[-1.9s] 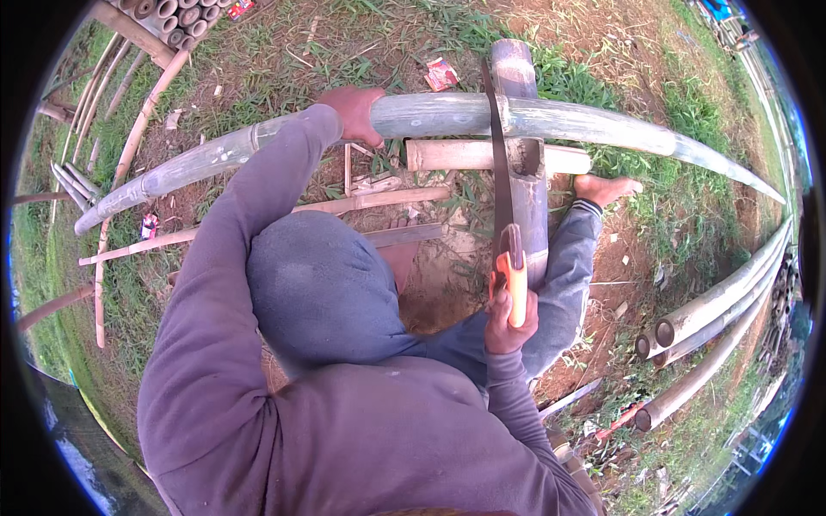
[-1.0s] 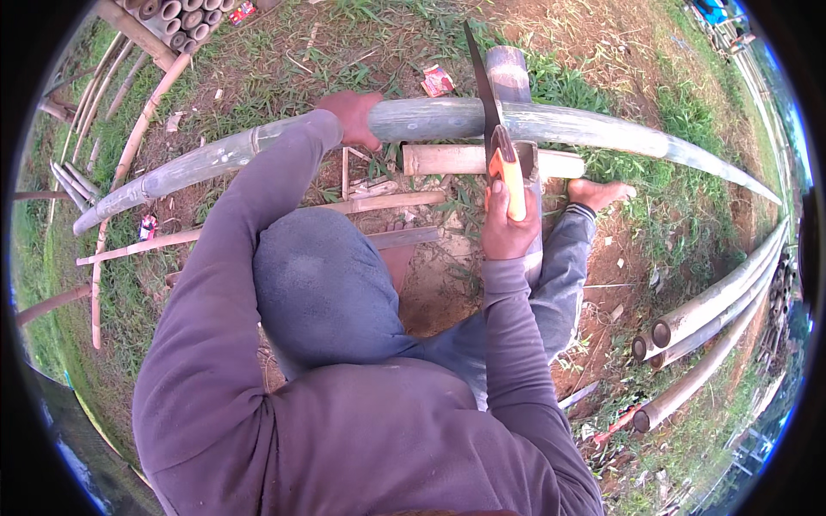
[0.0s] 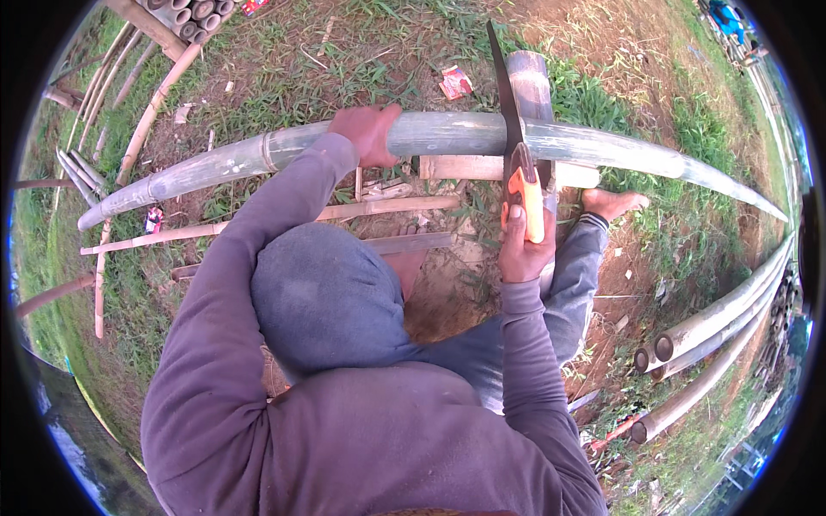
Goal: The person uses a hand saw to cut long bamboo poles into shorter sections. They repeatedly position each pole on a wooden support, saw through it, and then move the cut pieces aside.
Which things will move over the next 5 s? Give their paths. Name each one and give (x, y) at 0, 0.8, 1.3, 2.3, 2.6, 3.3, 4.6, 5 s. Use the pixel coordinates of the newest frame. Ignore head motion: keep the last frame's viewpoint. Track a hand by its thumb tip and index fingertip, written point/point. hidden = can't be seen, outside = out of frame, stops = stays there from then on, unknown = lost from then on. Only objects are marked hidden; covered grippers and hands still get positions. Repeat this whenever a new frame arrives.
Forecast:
hand saw with orange handle: (516, 144) (525, 177) (527, 160) (521, 132) (528, 234) (519, 124) (519, 241) (514, 139)
long green bamboo pole: (561, 142) (567, 140) (575, 143) (582, 145) (563, 140) (575, 142) (558, 132) (571, 138)
right hand: (516, 206)/(519, 203) (543, 228)/(543, 225) (542, 202)/(542, 207) (533, 154)/(534, 162) (542, 309)/(543, 304) (523, 163)/(526, 169) (527, 316)/(530, 315) (516, 186)/(519, 190)

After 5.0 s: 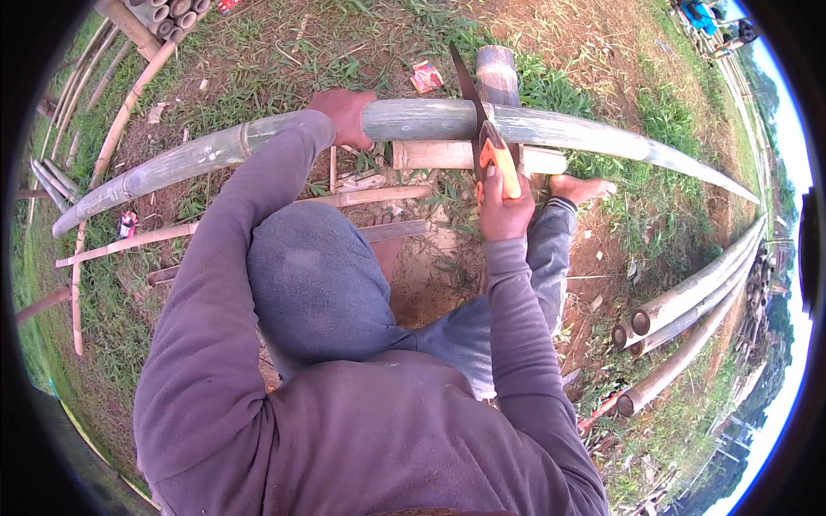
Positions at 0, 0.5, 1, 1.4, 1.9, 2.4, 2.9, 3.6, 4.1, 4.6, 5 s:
hand saw with orange handle: (485, 129) (486, 124) (488, 127) (486, 197) (491, 226) (484, 147) (479, 136) (492, 177) (496, 189) (495, 198) (478, 130)
long green bamboo pole: (539, 128) (539, 128) (541, 130) (533, 129) (531, 130) (531, 137) (525, 119) (524, 120) (526, 121) (517, 120) (518, 124)
shorter green bamboo section: (235, 143) (237, 141) (241, 140) (238, 145) (237, 146) (240, 152) (244, 130) (251, 130) (259, 130) stops
left hand: (365, 148)/(370, 106) (362, 144)/(369, 102) (366, 147)/(373, 105) (364, 149)/(369, 108) (363, 151)/(368, 109) (364, 163)/(369, 120) (360, 139)/(368, 98) (398, 135)/(408, 96) (395, 137)/(406, 96) stops
right hand: (489, 173)/(491, 177) (488, 160)/(489, 165) (488, 163)/(489, 168) (494, 258)/(494, 261) (498, 290)/(500, 289) (487, 198)/(490, 196) (486, 187)/(489, 183) (502, 229)/(502, 229) (500, 250)/(506, 246) (492, 257)/(501, 259) (467, 166)/(475, 171)

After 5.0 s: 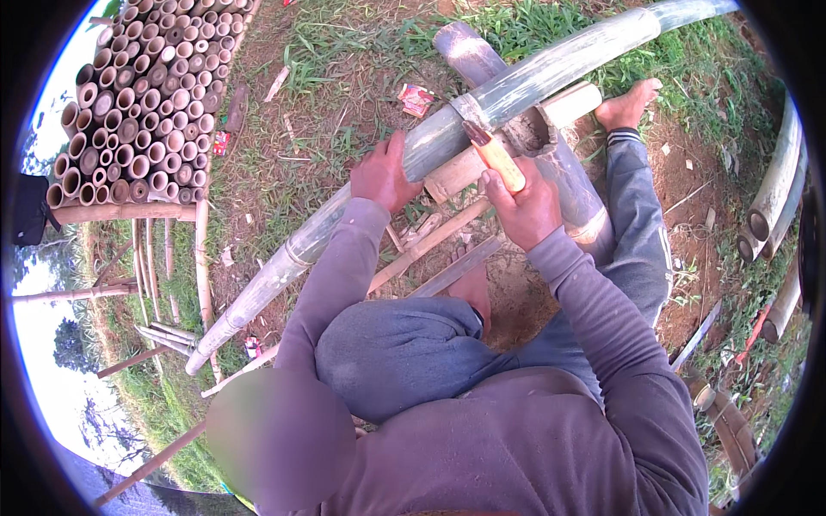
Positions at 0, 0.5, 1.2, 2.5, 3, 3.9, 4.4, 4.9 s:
hand saw with orange handle: (475, 132) (482, 140) (480, 134) (473, 125) (472, 124) (487, 141) (491, 147) (522, 185)
long green bamboo pole: (519, 88) (522, 84) (519, 84) (509, 74) (512, 77) stops
right hand: (486, 176)/(501, 172) (493, 187)/(508, 182) (497, 188)/(509, 173) (501, 177)/(512, 174) (498, 179)/(510, 176) (517, 199)/(530, 191) (522, 208)/(535, 200) (573, 288)/(584, 272)

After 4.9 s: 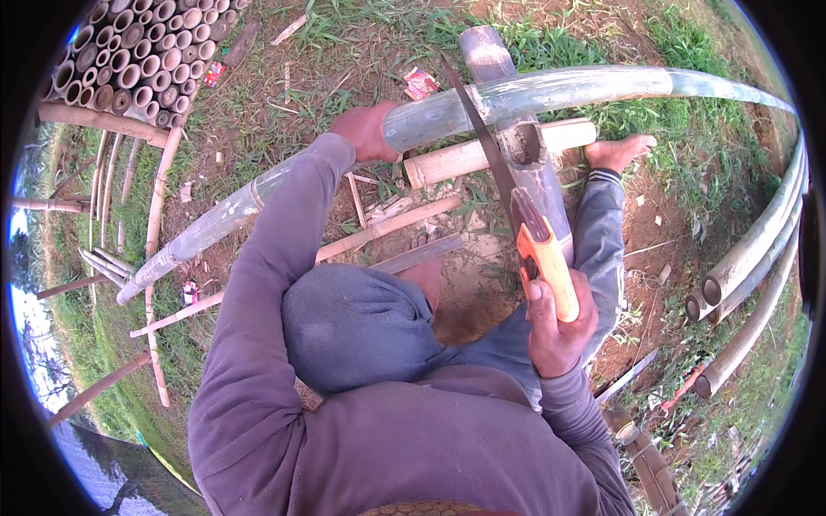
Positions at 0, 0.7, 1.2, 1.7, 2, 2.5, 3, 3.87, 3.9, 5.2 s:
hand saw with orange handle: (508, 187) (542, 193) (487, 134) (489, 130) (493, 131) (478, 89) (483, 96) (498, 141) (502, 149) (479, 183)
long green bamboo pole: (524, 94) (544, 67) (520, 58) (511, 59) (511, 56) (512, 57) (515, 58) (508, 56) (507, 56) (587, 153)
shorter green bamboo section: (254, 196) (246, 179) (248, 167) (249, 166) (248, 166) (249, 165) (249, 161) (246, 164) (246, 164) (241, 257)
left hand: (392, 157)/(395, 111) (384, 127)/(382, 82) (385, 122)/(374, 86) (383, 128)/(380, 86) (384, 125)/(381, 85) (387, 123)/(383, 82) (386, 120)/(384, 79) (384, 122)/(373, 87) (384, 123)/(373, 88) (399, 256)/(403, 207)
right hand: (535, 294)/(546, 282) (573, 312)/(570, 303) (503, 206)/(511, 200) (501, 198)/(507, 195) (508, 198)/(511, 196) (490, 152)/(491, 150) (499, 171)/(502, 175) (509, 198)/(511, 197) (513, 207)/(514, 206) (474, 186)/(473, 179)

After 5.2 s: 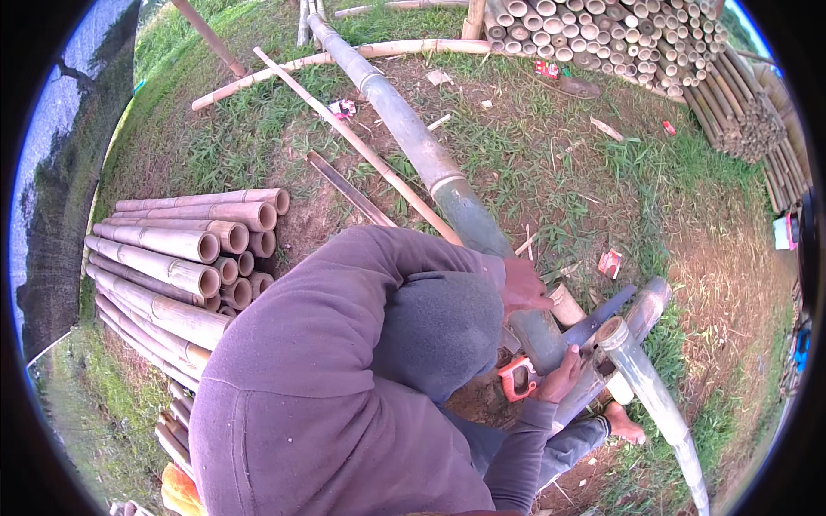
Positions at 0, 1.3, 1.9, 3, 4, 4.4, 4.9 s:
hand saw with orange handle: (574, 335) (574, 335) (574, 335) (574, 335) (562, 351) (548, 352) (561, 349)
long green bamboo pole: (658, 406) (658, 406) (658, 406) (658, 406) (658, 406) (677, 455) (677, 408)
shorter green bamboo section: (436, 170) (356, 159) (126, 305) (127, 326) hidden hidden hidden
left hand: (500, 319)/(541, 305) (342, 150)/(369, 143) (109, 248)/(123, 239) (241, 303)/(236, 272) (603, 338)/(639, 318) (610, 397)/(643, 371) (535, 275)/(586, 256)
right hand: (579, 348)/(573, 342) (725, 332)/(708, 321) (352, 271)/(371, 219) (338, 321)/(334, 285) (507, 382)/(515, 381) (497, 371)/(503, 370) (604, 418)/(597, 408)

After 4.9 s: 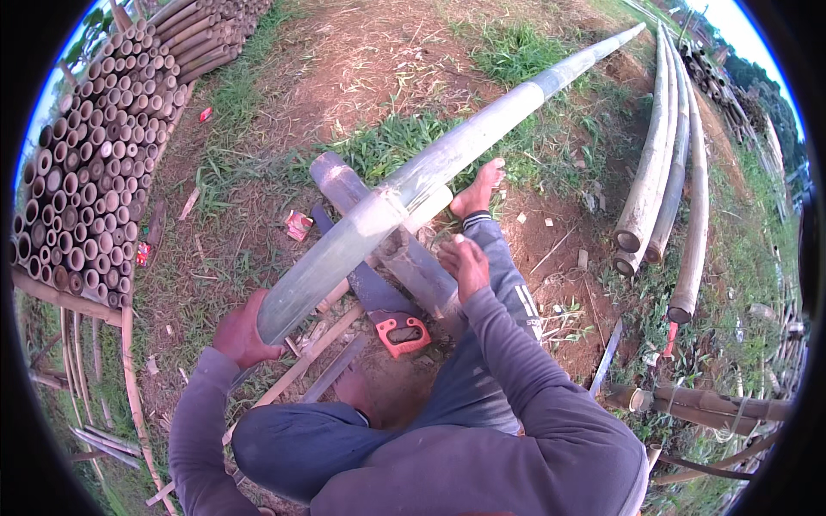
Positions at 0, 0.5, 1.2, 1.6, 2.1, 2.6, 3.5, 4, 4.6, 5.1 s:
long green bamboo pole: (432, 168) (298, 285) (215, 388) (231, 373) (225, 373) (232, 379) (242, 376) stops
thin pale bamboo strip: (290, 377) (290, 377) (290, 377) (290, 377) (290, 377) (221, 457) (197, 479) (185, 468) (191, 454) (187, 455)
left hand: (280, 351)/(265, 292) (219, 428)/(209, 424) (170, 446)/(175, 422) (181, 406)/(194, 391) (191, 394)/(205, 393) (208, 402)/(218, 407) (236, 440)/(242, 429) (196, 450)/(195, 444) (182, 458)/(181, 456) (182, 455)/(179, 452)
right hand: (458, 238)/(451, 239) (365, 227)/(332, 237) (400, 191)/(391, 196) (284, 318)/(283, 334) (367, 336)/(353, 317) (376, 316)/(373, 309) (391, 330)/(377, 315) (333, 359)/(312, 344) (283, 391)/(265, 375) (284, 391)/(267, 374)

